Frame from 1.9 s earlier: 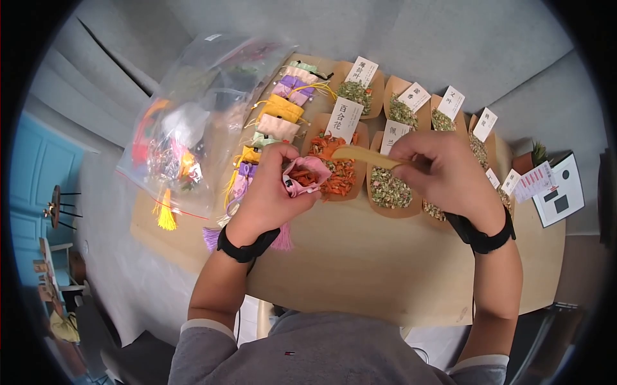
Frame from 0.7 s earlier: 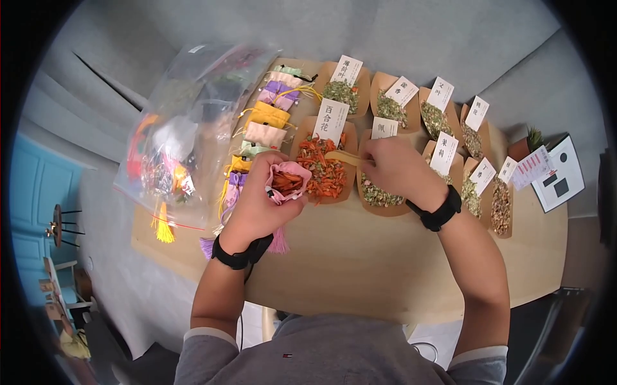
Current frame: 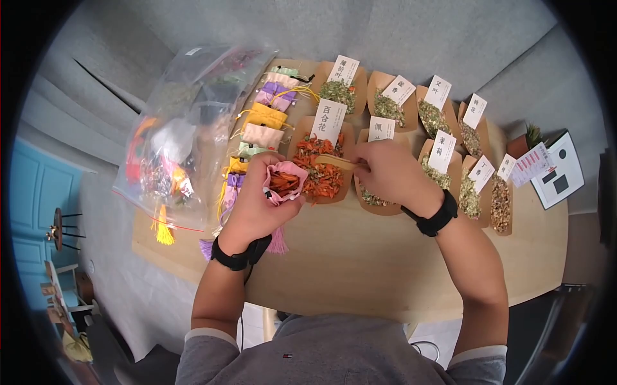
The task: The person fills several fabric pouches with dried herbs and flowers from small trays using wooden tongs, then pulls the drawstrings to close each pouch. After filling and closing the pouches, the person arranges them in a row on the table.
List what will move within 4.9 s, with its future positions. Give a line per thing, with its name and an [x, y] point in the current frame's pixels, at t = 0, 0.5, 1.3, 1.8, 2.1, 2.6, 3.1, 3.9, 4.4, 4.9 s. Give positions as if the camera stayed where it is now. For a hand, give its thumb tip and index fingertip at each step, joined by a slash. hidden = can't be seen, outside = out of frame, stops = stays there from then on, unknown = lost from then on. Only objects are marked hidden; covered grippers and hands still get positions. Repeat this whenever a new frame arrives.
wooden tongs: [341, 162] [329, 163] [335, 157] [320, 176] [323, 174] [336, 152] [313, 175] [440, 198] [451, 218] [467, 212]
pink patterned drawstring pouch: [284, 185] [286, 186] [285, 186] [280, 185] [281, 184] [285, 184] [281, 191] [301, 229] [405, 261] [395, 256]
left hand: [299, 200]/[285, 162] [304, 202]/[285, 164] [300, 202]/[281, 163] [293, 199]/[279, 167] [295, 199]/[280, 165] [299, 199]/[278, 163] [299, 205]/[279, 162] [342, 254]/[305, 204] [385, 268]/[396, 234] [362, 256]/[369, 242]
right hand: [360, 170]/[358, 162] [360, 167]/[356, 157] [358, 166]/[356, 158] [344, 187]/[338, 177] [342, 180]/[344, 177] [367, 164]/[363, 158] [344, 182]/[338, 166] [407, 273]/[413, 231] [418, 253]/[418, 233] [430, 242]/[432, 232]

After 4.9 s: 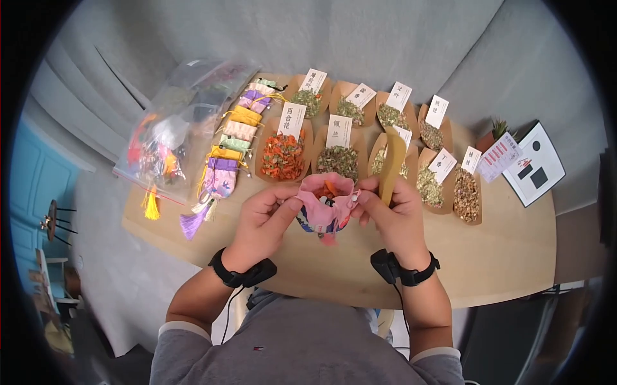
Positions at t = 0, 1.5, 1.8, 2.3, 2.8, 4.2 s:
wooden tongs: [391, 167] [327, 228] [324, 232] [338, 200] [378, 195] [371, 205]
pink patterned drawstring pouch: [326, 206] [299, 231] [301, 231] [285, 214] [302, 220] [310, 235]
left hand: [296, 204]/[302, 193] [280, 215]/[290, 214] [279, 210]/[286, 205] [243, 192]/[255, 188] [247, 210]/[258, 217] [308, 258]/[317, 202]
right hand: [359, 196]/[360, 186] [373, 243]/[342, 221] [367, 244]/[344, 229] [310, 236]/[310, 212] [358, 209]/[355, 215] [372, 196]/[371, 215]

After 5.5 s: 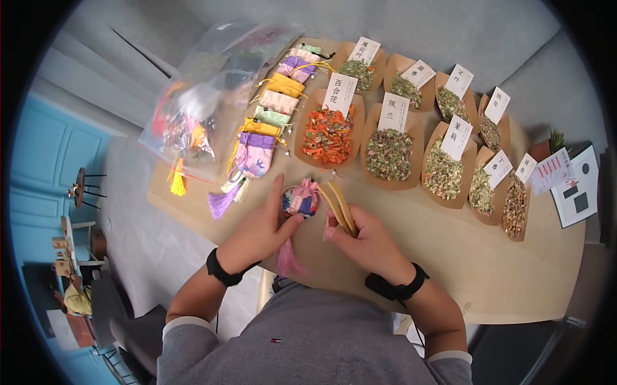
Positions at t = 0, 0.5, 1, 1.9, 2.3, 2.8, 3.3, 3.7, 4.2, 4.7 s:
wooden tongs: [341, 212] [344, 210] [339, 217] [400, 295] [419, 228] [418, 152] [412, 155] [404, 169] [405, 165] [419, 161]
purple drawstring pouch: [254, 155] [254, 155] [238, 168] [381, 257] [367, 228] [362, 214] [366, 206] [369, 201] [368, 193] [369, 188]
left hand: [295, 219]/[283, 179] [260, 173]/[255, 137] [224, 172]/[222, 166] [372, 274]/[380, 213] [374, 256]/[362, 195] [363, 238]/[355, 188] [367, 231]/[358, 180] [370, 225]/[360, 176] [373, 219]/[358, 169] [374, 214]/[356, 163]
right hand: [326, 232]/[327, 217] [329, 235]/[328, 216] [327, 245]/[324, 223] [396, 280]/[398, 270] [402, 239]/[410, 204] [431, 168]/[436, 157] [426, 167]/[433, 159] [424, 177]/[420, 172] [426, 174]/[424, 171] [439, 174]/[436, 163]

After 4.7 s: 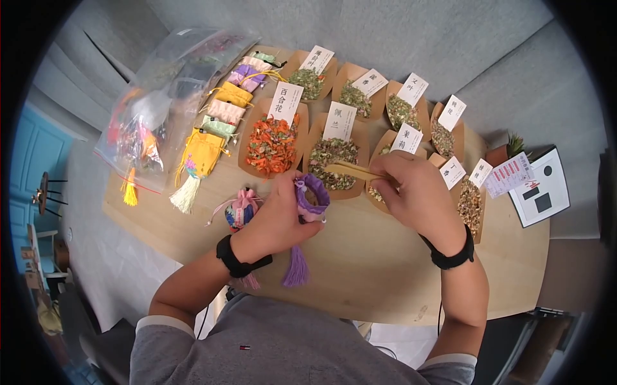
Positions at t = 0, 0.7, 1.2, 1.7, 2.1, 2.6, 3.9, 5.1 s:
wooden tongs: [359, 171] [358, 161] [345, 176] [359, 167] [358, 176] [350, 183] [352, 195] [347, 191]
right hand: [381, 183]/[377, 173] [373, 171]/[378, 169] [370, 183]/[367, 180] [379, 180]/[373, 168] [378, 188]/[375, 176] [367, 195]/[366, 187] [374, 205]/[373, 200] [368, 200]/[365, 191]

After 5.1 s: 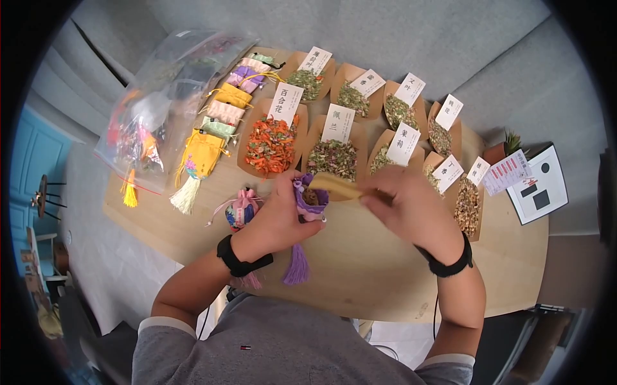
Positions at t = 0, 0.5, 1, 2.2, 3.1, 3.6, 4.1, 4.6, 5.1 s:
wooden tongs: [347, 189] [343, 173] [342, 177] [347, 181] [359, 176] [362, 157] [345, 179] [356, 172] [359, 188]
right hand: [368, 198]/[365, 189] [359, 181]/[361, 183] [360, 187]/[359, 181] [364, 190]/[368, 191] [380, 188]/[376, 178] [373, 166]/[375, 164] [361, 186]/[357, 179] [373, 180]/[370, 169] [379, 198]/[376, 188]

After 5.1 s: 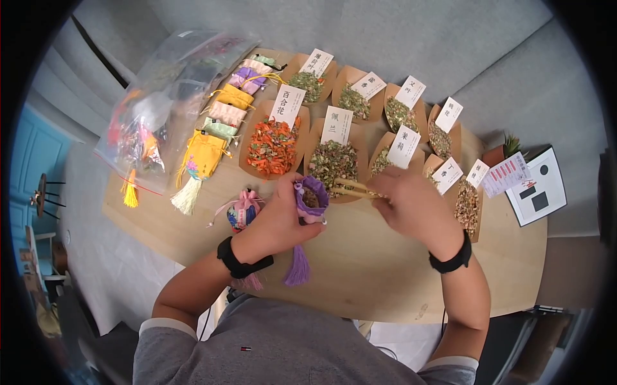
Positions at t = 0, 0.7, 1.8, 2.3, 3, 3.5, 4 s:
wooden tongs: [361, 190] [354, 174] [348, 185] [350, 182] [366, 164] [346, 187] [354, 176]
right hand: [380, 200]/[377, 190] [376, 185]/[375, 180] [366, 196]/[369, 197] [369, 194]/[368, 191] [380, 178]/[382, 177] [358, 194]/[362, 193] [371, 187]/[372, 184]

